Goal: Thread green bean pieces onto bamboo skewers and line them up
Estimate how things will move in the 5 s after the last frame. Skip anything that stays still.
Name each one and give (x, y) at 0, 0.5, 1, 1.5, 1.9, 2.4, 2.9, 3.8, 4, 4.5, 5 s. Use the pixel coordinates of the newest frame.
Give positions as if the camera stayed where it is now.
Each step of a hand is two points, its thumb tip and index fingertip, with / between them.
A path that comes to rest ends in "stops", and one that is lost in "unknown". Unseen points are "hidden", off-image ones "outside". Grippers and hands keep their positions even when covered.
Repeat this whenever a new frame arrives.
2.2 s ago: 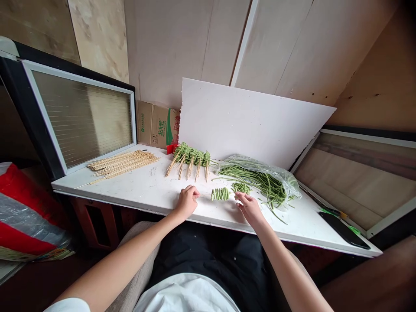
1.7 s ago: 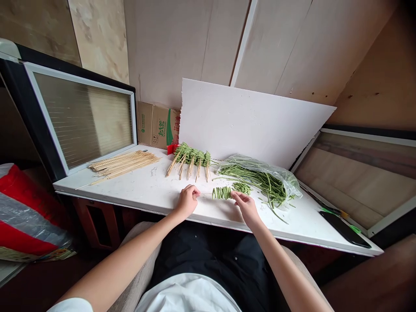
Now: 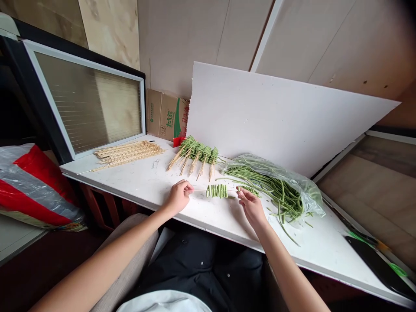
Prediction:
short green bean piece: (237, 190) (234, 194) (233, 195) (232, 194) (230, 195) (231, 194) (227, 193) hidden hidden hidden hidden
right hand: (239, 191)/(236, 189) (237, 194)/(232, 192) (236, 195)/(231, 194) (236, 196)/(232, 194) (234, 197)/(229, 196) (235, 195)/(230, 197) (232, 195)/(228, 193) (237, 199)/(231, 198) (235, 194)/(234, 194) (236, 196)/(233, 193) (234, 198)/(232, 194)

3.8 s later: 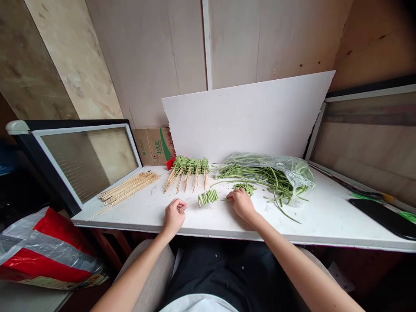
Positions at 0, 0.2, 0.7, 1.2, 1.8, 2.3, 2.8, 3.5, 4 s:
right hand: (231, 197)/(227, 199) (225, 193)/(226, 194) (225, 195)/(224, 193) (224, 197)/(224, 195) (224, 197)/(223, 195) (224, 197)/(223, 196) (222, 199)/(223, 200) (223, 195)/(226, 203) (225, 190)/(223, 199)

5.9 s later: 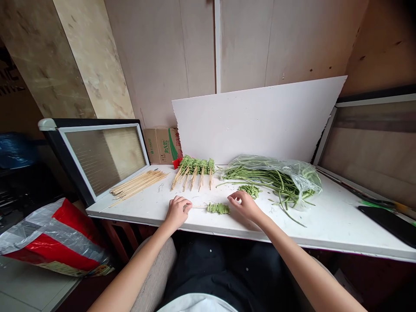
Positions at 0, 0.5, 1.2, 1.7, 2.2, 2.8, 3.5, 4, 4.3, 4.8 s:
left hand: (189, 206)/(192, 206) (216, 230)/(216, 206) (214, 226)/(213, 205) (215, 228)/(215, 208) stops
right hand: (231, 198)/(229, 201) (227, 214)/(216, 211) (225, 215)/(216, 212) (224, 214)/(216, 213) (223, 217)/(221, 218) (225, 213)/(217, 212) (228, 213)/(219, 211) (226, 213)/(220, 214) (226, 213)/(219, 214) (223, 214)/(214, 210)

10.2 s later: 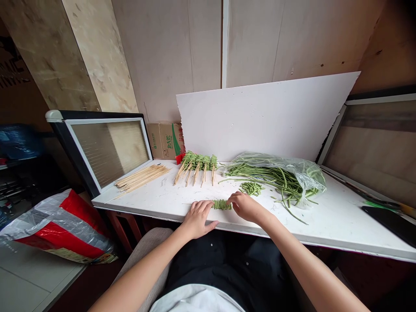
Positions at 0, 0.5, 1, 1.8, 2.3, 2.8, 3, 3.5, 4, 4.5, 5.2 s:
bamboo skewer with green bean pieces: (216, 205) (216, 204) (216, 204) (215, 204) (215, 204) (214, 204) (214, 204) (215, 202) (205, 184) (187, 165) (193, 152)
left hand: (219, 222)/(216, 204) (219, 222)/(217, 203) (218, 223)/(217, 203) (218, 223)/(216, 203) (218, 223)/(216, 204) (195, 205)/(196, 200) (189, 203)/(190, 205) (189, 201)/(190, 204) (182, 193)/(182, 196) (170, 177)/(169, 179) (186, 158)/(186, 161)
right hand: (235, 204)/(226, 206) (234, 205)/(223, 205) (232, 207)/(219, 203) (229, 207)/(222, 209) (229, 208)/(219, 206) (234, 196)/(225, 190) (237, 195)/(228, 191) (246, 191)/(234, 187) (249, 190)/(238, 187) (250, 196)/(241, 195) (247, 197)/(240, 197)

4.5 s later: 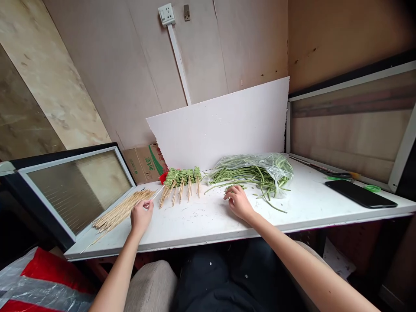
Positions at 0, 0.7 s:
bamboo skewer with green bean pieces: (168, 184) (172, 170)
left hand: (152, 201)/(152, 204) (166, 177)/(167, 180)

